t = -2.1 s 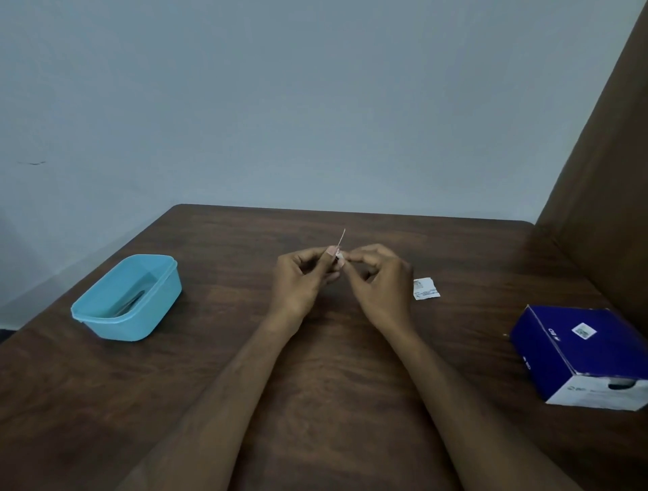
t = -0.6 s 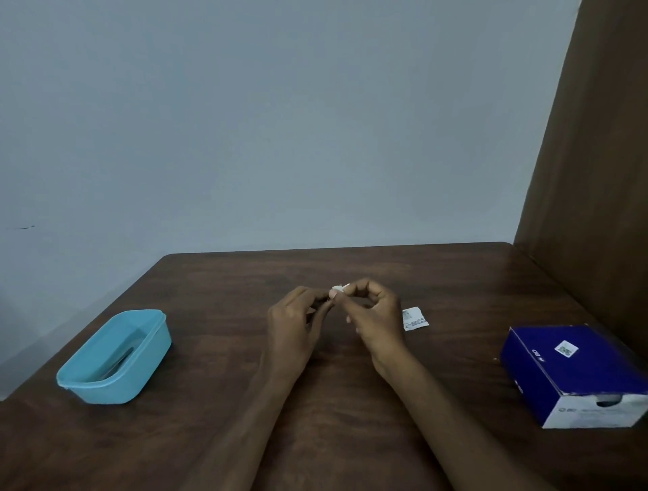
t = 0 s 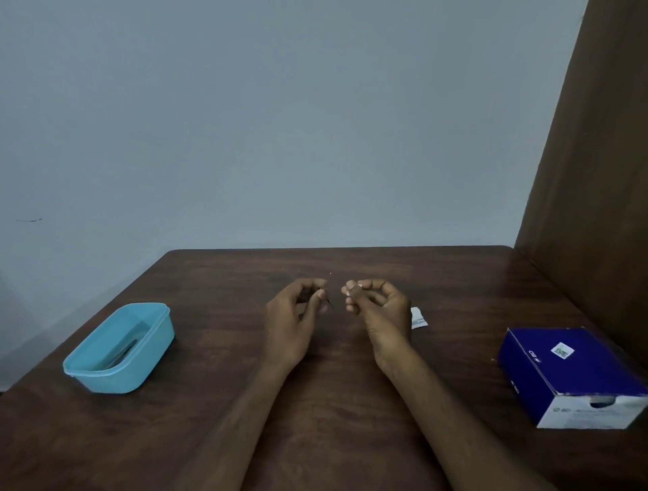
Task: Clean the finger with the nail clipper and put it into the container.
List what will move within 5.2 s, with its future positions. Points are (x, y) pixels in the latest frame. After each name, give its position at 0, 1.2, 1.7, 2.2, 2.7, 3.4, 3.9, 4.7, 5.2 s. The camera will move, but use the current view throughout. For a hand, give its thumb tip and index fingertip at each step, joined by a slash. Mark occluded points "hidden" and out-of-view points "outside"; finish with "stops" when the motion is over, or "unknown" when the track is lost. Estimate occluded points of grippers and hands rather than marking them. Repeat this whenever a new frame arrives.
metal nail clipper: (327, 294) (316, 294) (324, 293) (325, 293) (327, 297) (329, 296) (316, 285) (318, 291) (332, 296)
small white alcohol pad: (349, 290) (320, 297) (332, 298) (326, 301) (325, 305) (332, 297) (336, 300) (324, 294) (344, 285)
left hand: (319, 292)/(323, 283) (313, 290)/(318, 289) (312, 287)/(314, 285) (314, 289)/(318, 285) (315, 293)/(318, 289) (324, 296)/(326, 280) (310, 281)/(311, 278) (316, 285)/(315, 287) (335, 306)/(331, 296)
right hand: (350, 284)/(359, 287) (324, 298)/(324, 299) (340, 293)/(339, 293) (327, 300)/(328, 296) (323, 303)/(330, 291) (331, 299)/(335, 296) (337, 299)/(337, 296) (325, 297)/(328, 296) (351, 291)/(349, 281)

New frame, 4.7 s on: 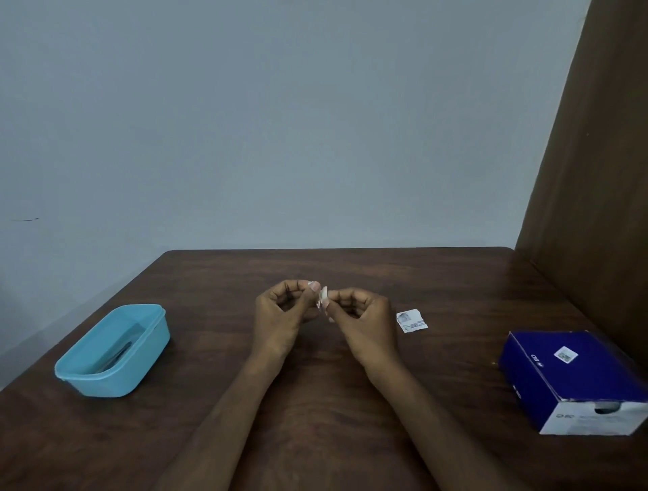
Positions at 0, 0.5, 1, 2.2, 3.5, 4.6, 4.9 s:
metal nail clipper: (317, 294) (332, 299) (330, 298) (316, 299) (324, 297) (320, 296) (318, 301)
small white alcohol pad: (324, 297) (344, 288) (332, 285) (336, 292) (328, 298) (321, 301) (321, 303)
left hand: (315, 288)/(314, 290) (335, 309)/(331, 299) (332, 309)/(327, 294) (312, 289)/(317, 281) (319, 294)/(318, 297) (311, 288)/(317, 285) (308, 286)/(318, 286)
right hand: (325, 301)/(327, 300) (351, 294)/(349, 284) (337, 285)/(336, 285) (337, 289)/(336, 292) (327, 302)/(325, 296) (326, 310)/(325, 306) (328, 308)/(328, 308)

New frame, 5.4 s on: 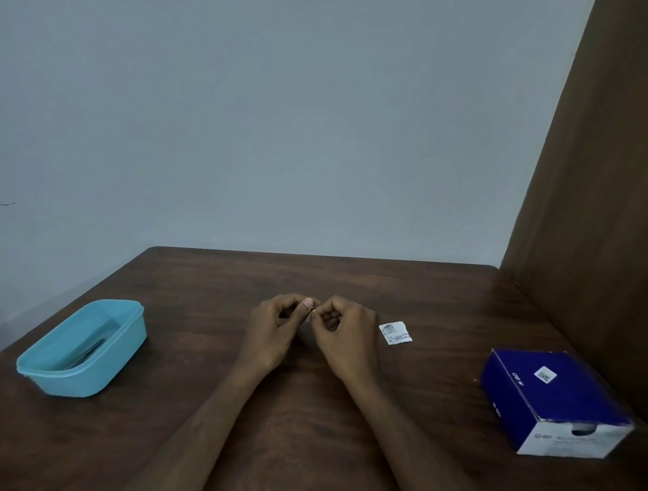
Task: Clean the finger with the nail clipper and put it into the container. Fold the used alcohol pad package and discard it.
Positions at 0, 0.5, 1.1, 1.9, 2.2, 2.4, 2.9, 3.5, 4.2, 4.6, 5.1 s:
metal nail clipper: (311, 309) (312, 306) (296, 329) (29, 325) (83, 333) hidden hidden hidden hidden hidden hidden
small white alcohol pad: (314, 312) (314, 299) (315, 315) (161, 348) (168, 347) (165, 349) (186, 338) (389, 313) (410, 306) (408, 305) (394, 294)
white printed alcohol pad wrapper: (395, 333) (395, 333) (395, 333) (395, 333) (395, 333) (395, 333) (395, 333) (395, 333) (399, 332) (383, 333) (369, 307)
left hand: (308, 300)/(319, 304) (311, 305)/(317, 297) (296, 332)/(290, 322) (14, 330)/(9, 322) (68, 333)/(67, 340) (82, 338)/(80, 342) (121, 359)/(121, 343) (277, 368)/(265, 375) (401, 334)/(388, 319) (389, 338)/(379, 319) (372, 310)/(365, 300)
right hand: (315, 314)/(317, 322) (317, 307)/(317, 312) (319, 324)/(319, 328) (165, 361)/(160, 365) (172, 358)/(169, 364) (169, 359)/(165, 365) (189, 354)/(184, 362) (386, 328)/(388, 325) (414, 300)/(408, 303) (411, 299)/(406, 302) (393, 296)/(399, 297)

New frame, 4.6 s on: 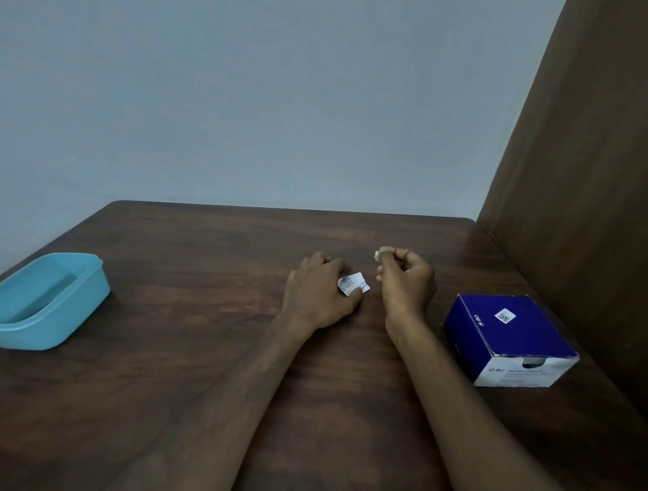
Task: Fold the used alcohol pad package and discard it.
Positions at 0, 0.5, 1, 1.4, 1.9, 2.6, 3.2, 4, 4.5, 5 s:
small white alcohol pad: (378, 255) (364, 245) (363, 241) (356, 246) (369, 244) (355, 250) (352, 251) (358, 251) (356, 261) (357, 258)
white printed alcohol pad wrapper: (353, 283) (339, 257) (341, 255) (342, 254) (341, 250) (344, 252) (343, 254) (346, 261) stops
left hand: (359, 288)/(350, 271) (342, 261)/(336, 251) (340, 258)/(338, 240) (346, 258)/(337, 241) (349, 259)/(339, 257) (353, 261)/(337, 262) (350, 262)/(341, 257) (338, 254)/(338, 263) (337, 251)/(338, 255) (339, 252)/(341, 253)
right hand: (381, 250)/(377, 252) (363, 247)/(370, 247) (365, 243)/(367, 247) (360, 254)/(360, 250) (372, 247)/(372, 249) (356, 258)/(357, 255) (346, 256)/(348, 257) (357, 252)/(351, 259) (353, 261)/(351, 265) (354, 257)/(349, 268)

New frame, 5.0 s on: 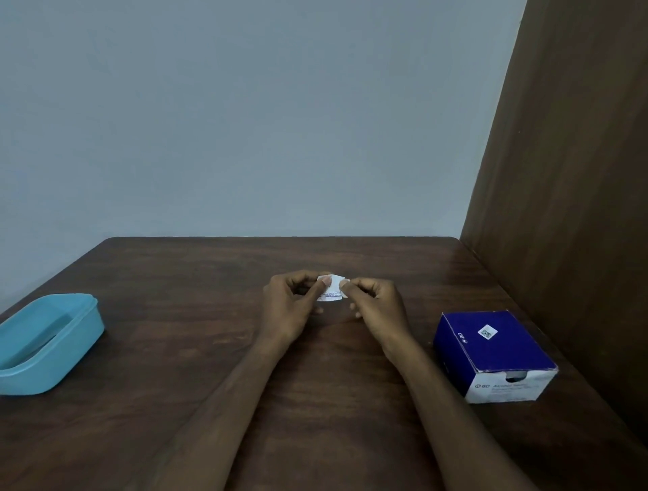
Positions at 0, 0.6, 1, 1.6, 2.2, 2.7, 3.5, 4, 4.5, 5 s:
left hand: (328, 278)/(330, 278) (326, 276)/(327, 276) (329, 280)/(330, 279) (328, 279)/(328, 274) (329, 279)/(331, 275) (329, 282)/(332, 276) (330, 284)/(333, 280) (330, 285)/(326, 290) (329, 282)/(331, 284) (316, 284)/(328, 286)
right hand: (342, 281)/(338, 293) (349, 279)/(341, 282) (341, 282)/(348, 268) (341, 284)/(345, 279) (337, 283)/(345, 278) (341, 287)/(340, 277) (334, 288)/(348, 272) (334, 288)/(338, 283) stops

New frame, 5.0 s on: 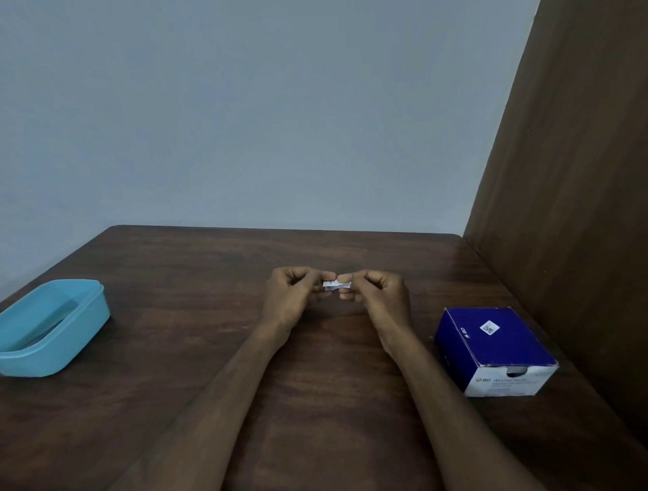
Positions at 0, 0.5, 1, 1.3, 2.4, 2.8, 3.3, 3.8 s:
white printed alcohol pad wrapper: (336, 285) (341, 284) (335, 278) (331, 286) (334, 306) (379, 388) outside outside
left hand: (320, 277)/(333, 279) (337, 282)/(335, 274) (328, 282)/(332, 275) (322, 286)/(332, 282) (328, 303)/(327, 303) (343, 388)/(326, 345) outside outside
right hand: (350, 281)/(341, 280) (343, 272)/(349, 268) (336, 279)/(337, 272) (336, 280)/(335, 281) (331, 305)/(332, 298) (373, 392)/(374, 384) outside outside

